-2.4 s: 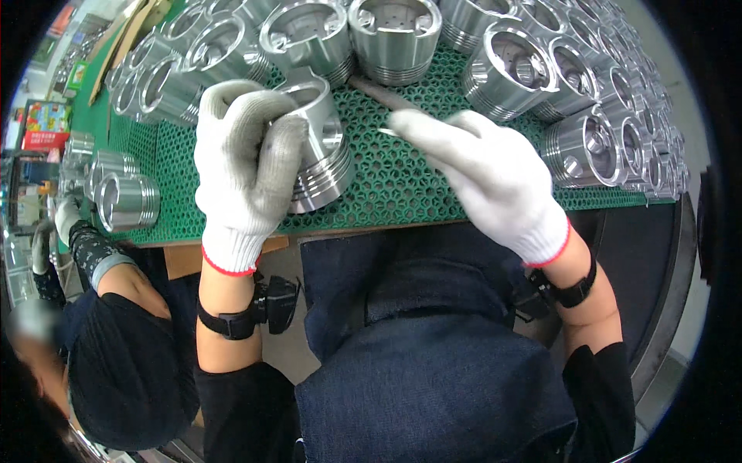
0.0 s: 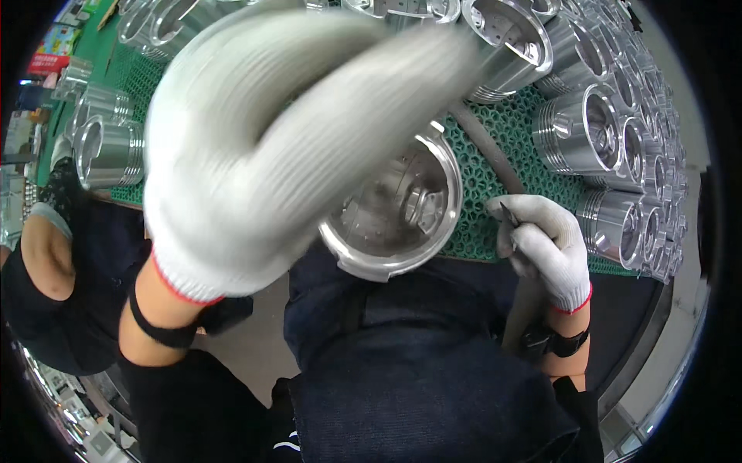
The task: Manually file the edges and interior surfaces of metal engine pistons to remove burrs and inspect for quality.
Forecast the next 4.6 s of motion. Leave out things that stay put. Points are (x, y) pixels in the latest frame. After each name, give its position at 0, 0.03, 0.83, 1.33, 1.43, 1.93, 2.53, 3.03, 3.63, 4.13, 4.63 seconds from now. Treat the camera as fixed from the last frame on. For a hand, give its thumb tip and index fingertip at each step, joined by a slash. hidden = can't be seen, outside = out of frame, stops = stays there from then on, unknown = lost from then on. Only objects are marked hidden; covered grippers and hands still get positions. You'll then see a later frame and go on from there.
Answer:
aluminum piston: (392, 204) (392, 204) (392, 204) (392, 204) (392, 204) (392, 204) (392, 204) (406, 183) (153, 101) (100, 97) (100, 97)
aluminum piston: (161, 16) (161, 16) (161, 16) (161, 16) (161, 16) (161, 16) (161, 16) (161, 16) (161, 16) (158, 14) (219, 117)
small metal deburring scraper: (509, 216) (510, 218) (541, 237) (545, 183) (536, 177) (547, 211) (568, 207) (561, 191) (557, 194) (557, 196) (530, 192)
left hand: (369, 148)/(415, 75) (351, 155)/(393, 92) (337, 312)/(350, 253) (360, 295)/(324, 175) (384, 334)/(337, 187) (236, 185)/(227, 157) (248, 176)/(242, 149) (401, 256)/(400, 213) (172, 126)/(149, 122) (181, 33)/(181, 13) (286, 136)/(261, 116)
right hand: (517, 232)/(490, 203) (519, 233)/(492, 205) (541, 261)/(509, 219) (549, 205)/(521, 171) (547, 197)/(520, 164) (551, 220)/(525, 190) (567, 217)/(538, 187) (556, 208)/(538, 178) (555, 206)/(537, 181) (558, 205)/(539, 182) (557, 177)/(541, 148)

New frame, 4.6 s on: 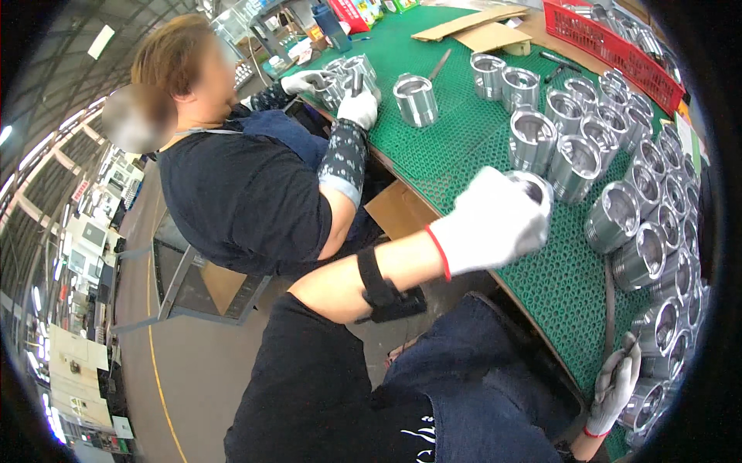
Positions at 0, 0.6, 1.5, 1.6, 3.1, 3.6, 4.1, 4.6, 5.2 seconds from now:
aluminum piston: (527, 208) (568, 270) (565, 289) (567, 286) (586, 303) (586, 303) (586, 303) (588, 291) (552, 268)
long metal file: (610, 307) (610, 307) (610, 307) (610, 307) (610, 307) (610, 307) (610, 307) (598, 325) (588, 372)
small metal deburring scraper: (609, 348) (588, 321) (580, 338) (580, 337) (605, 362) (614, 355) (613, 355) hidden hidden
left hand: (531, 239)/(526, 220) (553, 274)/(565, 257) (533, 326)/(544, 300) (533, 320)/(539, 288) (597, 278)/(629, 268) (519, 281)/(566, 265) (533, 347)/(554, 317) (540, 317)/(579, 285) (539, 309)/(534, 207)
right hand: (626, 355)/(627, 333) (592, 341)/(595, 306) (584, 351)/(576, 332) (584, 352)/(577, 332) (603, 372)/(599, 351) (611, 363)/(605, 343) (610, 365)/(605, 345) (589, 363)/(607, 339) (557, 429)/(591, 396)

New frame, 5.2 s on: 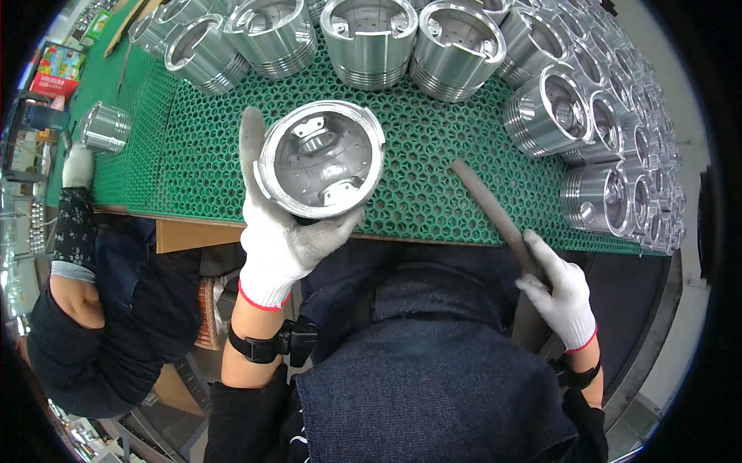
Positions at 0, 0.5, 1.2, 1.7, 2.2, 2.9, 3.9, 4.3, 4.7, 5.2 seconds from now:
aluminum piston: (321, 160) (327, 165) (327, 174) (322, 182) (136, 137) (110, 136) stops
aluminum piston: (205, 54) (205, 54) (205, 54) (205, 54) (205, 54) (203, 80) (356, 217) (351, 169) (364, 153) (372, 178)
long metal file: (496, 215) (360, 95) (445, 144) (452, 138) (449, 131) stops
small metal deburring scraper: hidden hidden hidden hidden hidden hidden (418, 230) (462, 219) (414, 169) (478, 188)
left hand: (359, 208)/(245, 113) (362, 224)/(267, 138) (336, 259)/(247, 170) (272, 202)/(292, 169) (116, 160)/(121, 143) (236, 77)/(219, 53) (387, 281)/(375, 266) (422, 298)/(402, 256) (364, 207)/(373, 175) (336, 229)/(359, 204)
right hand: (515, 283)/(525, 230) (469, 205)/(446, 133) (504, 236)/(492, 173) (498, 205)/(497, 154) (504, 209)/(505, 161) (513, 199)/(505, 159) (453, 237)/(426, 217) (484, 227)/(451, 206) (457, 185)/(434, 157) (492, 201)/(464, 183)

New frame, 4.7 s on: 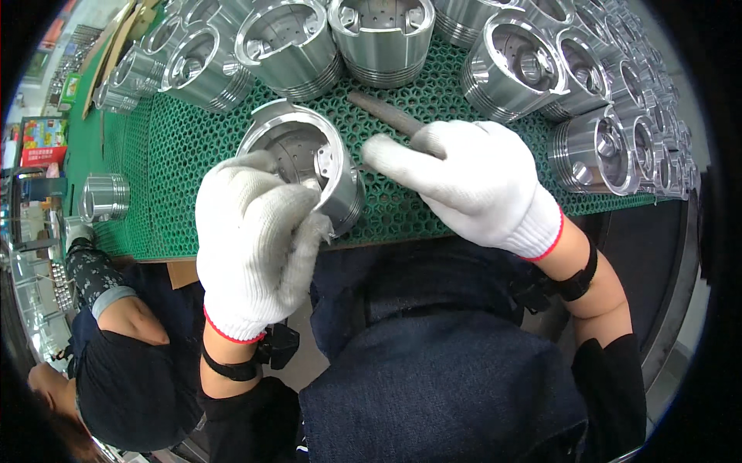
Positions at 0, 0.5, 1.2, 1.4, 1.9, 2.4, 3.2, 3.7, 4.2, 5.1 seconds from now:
aluminum piston: (304, 168) (330, 186) (306, 187) (306, 187) (306, 187) (230, 176) (83, 196) stops
aluminum piston: (138, 72) (138, 72) (138, 72) (138, 72) (138, 72) (138, 72) (150, 69) (143, 127) (225, 175) (328, 205)
aluminum piston: (114, 97) (114, 97) (114, 97) (114, 97) (114, 97) (114, 97) (120, 89) (107, 137) (175, 134) (175, 134)
small metal deburring scraper: (366, 169) (446, 172) (466, 167) (469, 172) (463, 157) (472, 181) hidden hidden (478, 197) (364, 171)
left hand: (316, 221)/(309, 192) (301, 245)/(318, 217) (213, 184)/(235, 132) (248, 272)/(256, 216) (334, 361)/(297, 232) (272, 222)/(254, 179) (157, 80)/(142, 71) (150, 155)/(132, 138) (214, 224)/(205, 182) (298, 166)/(294, 160)
right hand: (421, 175)/(383, 152) (464, 185)/(432, 169) (476, 182)/(441, 161) (479, 181)/(441, 162) (477, 172)/(440, 151) (486, 193)/(457, 178) (498, 208)/(472, 185) (509, 216)/(475, 195) (486, 210)/(455, 186) (427, 180)/(383, 157)

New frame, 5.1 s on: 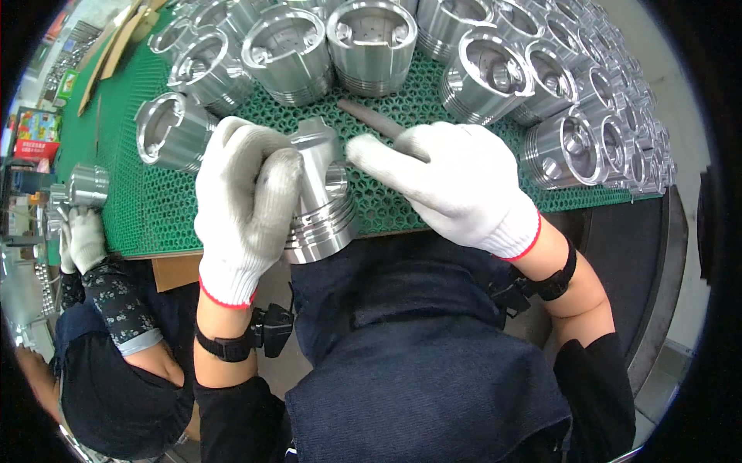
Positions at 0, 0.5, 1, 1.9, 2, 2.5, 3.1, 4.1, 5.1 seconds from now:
aluminum piston: (315, 191) (319, 244) (291, 195) (331, 189) (331, 189) (331, 189) (331, 189) (309, 182) (300, 184)
long metal file: (373, 118) (373, 118) (373, 118) (373, 118) (373, 118) (391, 127) (437, 199) (341, 147) (368, 102)
small metal deburring scraper: (348, 164) (385, 257) (492, 141) (442, 185) (439, 175) hidden hidden hidden hidden
left hand: (288, 157)/(285, 152) (358, 298)/(355, 273) (321, 258)/(294, 222) (286, 226)/(310, 182) (315, 142)/(335, 101) (268, 255)/(264, 182) (260, 240)/(248, 168) (343, 226)/(262, 141) (350, 236)/(245, 148)
right hand: (405, 174)/(365, 151) (411, 254)/(377, 243) (504, 162)/(454, 131) (449, 198)/(420, 182) (449, 194)/(417, 178) (453, 174)/(440, 134) (487, 248)/(475, 199) (486, 223)/(442, 180) (481, 197)/(448, 128)

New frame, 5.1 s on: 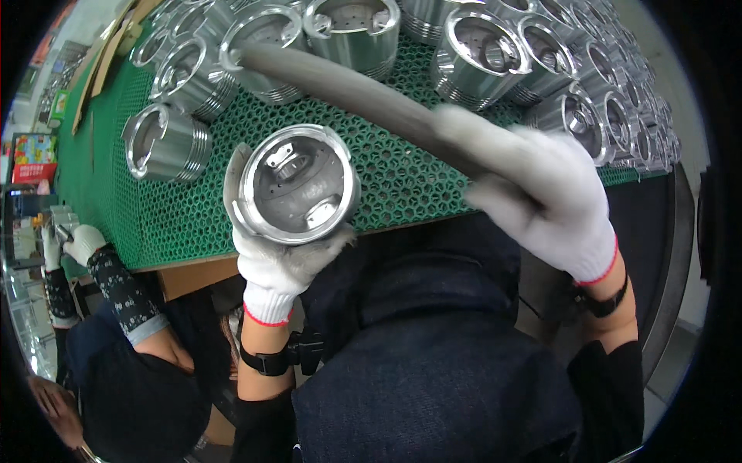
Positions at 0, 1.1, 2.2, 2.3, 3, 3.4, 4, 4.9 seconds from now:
aluminum piston: (296, 185) (327, 189) (328, 180) (317, 184) (317, 184) (270, 226) (109, 175) (100, 164)
aluminum piston: (167, 144) (167, 144) (167, 144) (167, 144) (167, 144) (167, 144) (167, 144) (285, 171)
long metal file: (354, 98) (453, 130) (596, 113) (596, 113) (596, 113) (596, 113) (596, 113) hidden
left hand: (352, 234)/(240, 153) (277, 236)/(273, 173) (299, 251)/(321, 196) (303, 257)/(321, 188) (237, 231)/(249, 189) (303, 284)/(291, 272) (115, 160)/(104, 128) (261, 177)/(252, 158)
right hand: (483, 188)/(440, 119) (505, 223)/(497, 143) (581, 252)/(580, 191) (544, 270)/(539, 208) (456, 172)/(439, 135) (469, 163)/(451, 130) (467, 168)/(450, 135) (444, 159)/(415, 119)

